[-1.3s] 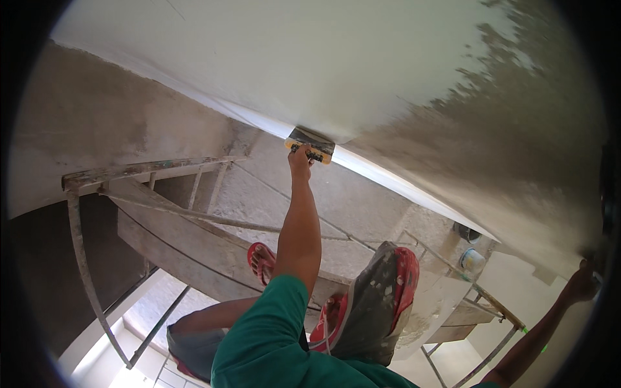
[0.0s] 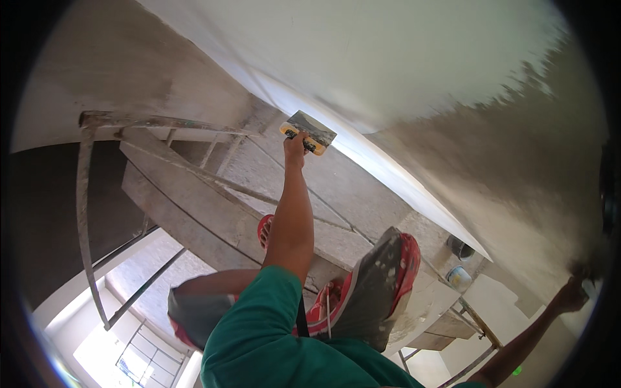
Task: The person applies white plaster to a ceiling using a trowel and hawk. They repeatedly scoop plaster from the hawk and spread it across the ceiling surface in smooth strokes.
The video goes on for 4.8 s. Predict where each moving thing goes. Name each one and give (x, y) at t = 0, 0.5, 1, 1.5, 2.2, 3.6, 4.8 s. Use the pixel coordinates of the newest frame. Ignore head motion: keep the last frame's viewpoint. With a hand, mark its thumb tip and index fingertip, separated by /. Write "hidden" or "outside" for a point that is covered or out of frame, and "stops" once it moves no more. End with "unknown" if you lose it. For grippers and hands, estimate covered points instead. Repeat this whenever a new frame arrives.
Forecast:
wide scraper with yellow and black handle: (309, 133) (326, 122) (359, 4) (274, 91) (313, 114) (110, 186) (499, 132)
narrow putty knife with pale handle: (587, 288) (581, 300) (581, 261) (585, 269) hidden (552, 252) (496, 209)
left hand: (305, 131)/(305, 134) (324, 118)/(323, 121) outside (258, 85)/(256, 76) (312, 111)/(309, 111) (100, 209)/(96, 181) (506, 139)/(488, 118)
right hand: (580, 275)/(586, 278) (580, 288)/(584, 286) (574, 259)/(583, 258) (579, 262)/(585, 264) (583, 289)/(585, 290) (539, 270)/(551, 254) (496, 234)/(502, 219)

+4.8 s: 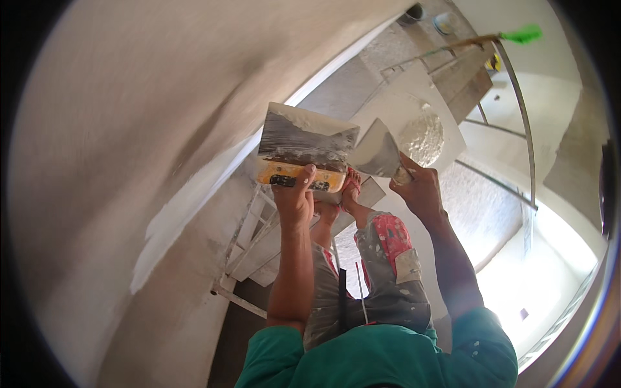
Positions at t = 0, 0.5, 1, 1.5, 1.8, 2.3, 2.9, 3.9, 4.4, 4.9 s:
wide scraper with yellow and black handle: (307, 148) (394, 131) (417, 137) (441, 174) (447, 159) (430, 126) (390, 130) (413, 105) (396, 113) (391, 129)
narrow putty knife with pale handle: (381, 155) (426, 147) (449, 171) (449, 168) (449, 163) (425, 200) (419, 208) stops
left hand: (312, 168)/(291, 149) (400, 151)/(399, 143) (406, 137)/(419, 132) (429, 180)/(440, 173) (438, 162)/(446, 156) (424, 123)/(431, 123) (393, 127)/(393, 130) (410, 108)/(416, 110) (394, 114)/(398, 116) (392, 124)/(394, 128)
right hand: (393, 182)/(396, 149) (434, 176)/(443, 150) (444, 189)/(458, 177) (440, 179)/(444, 175) (441, 173)/(445, 167) (418, 206)/(415, 209) (411, 209)/(407, 212) (413, 204)/(410, 204) stops

